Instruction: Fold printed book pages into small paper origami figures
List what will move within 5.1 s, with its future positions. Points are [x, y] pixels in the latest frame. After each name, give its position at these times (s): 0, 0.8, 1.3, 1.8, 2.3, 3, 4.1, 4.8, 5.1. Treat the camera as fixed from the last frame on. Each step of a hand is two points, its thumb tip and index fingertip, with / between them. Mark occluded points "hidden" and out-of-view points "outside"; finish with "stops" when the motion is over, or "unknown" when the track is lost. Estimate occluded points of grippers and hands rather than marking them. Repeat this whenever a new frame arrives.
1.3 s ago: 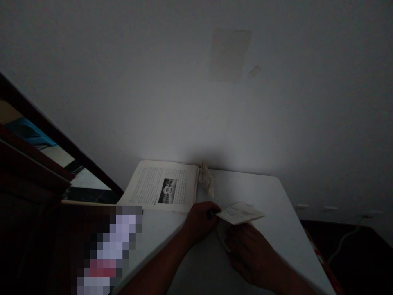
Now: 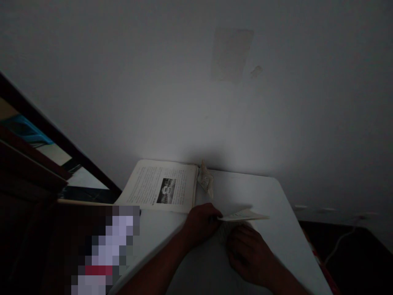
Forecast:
partly folded printed book page: [238, 220] [237, 218] [236, 216] [236, 217] [237, 217] [237, 213] stops
left hand: [216, 223]/[222, 219] [221, 217]/[215, 223] [220, 214]/[214, 221] [219, 214]/[216, 218] [220, 210]/[215, 223] [218, 223]/[222, 221] [217, 224]/[221, 223] [219, 227]/[221, 224] [222, 223]/[220, 223]
right hand: [232, 252]/[226, 250] [234, 249]/[228, 249] [235, 249]/[231, 250] [236, 246]/[231, 245] [237, 245]/[231, 243] [238, 243]/[232, 241] [246, 244]/[242, 242] [248, 235]/[249, 241] [249, 233]/[254, 243]

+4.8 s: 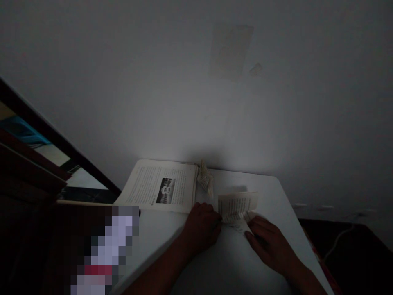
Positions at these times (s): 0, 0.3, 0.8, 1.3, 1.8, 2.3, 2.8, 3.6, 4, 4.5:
partly folded printed book page: [237, 212] [237, 211] [237, 210] [238, 210] [237, 208] [240, 207] stops
left hand: [219, 226]/[221, 223] [222, 222]/[220, 222] [222, 220]/[220, 221] [222, 218]/[220, 219] [222, 218]/[220, 217] [231, 234]/[233, 225] [239, 243]/[240, 222] [241, 246]/[241, 224] [244, 251]/[242, 226] [244, 252]/[243, 226]
right hand: [249, 234]/[249, 240] [249, 231]/[254, 242] [248, 227]/[254, 238] [246, 225]/[254, 238] [247, 224]/[254, 237] [246, 223]/[252, 235] [247, 221]/[252, 229] stops

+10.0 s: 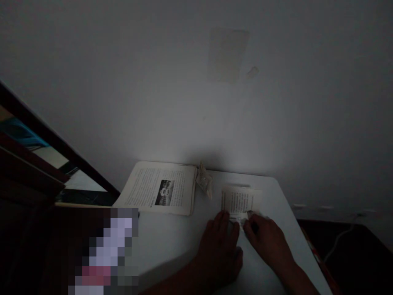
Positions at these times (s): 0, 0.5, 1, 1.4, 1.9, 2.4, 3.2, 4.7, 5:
left hand: [242, 254]/[239, 225] [241, 253]/[239, 225] [243, 253]/[239, 226] [242, 253]/[239, 226] [239, 247]/[232, 221] [237, 244]/[230, 219] stops

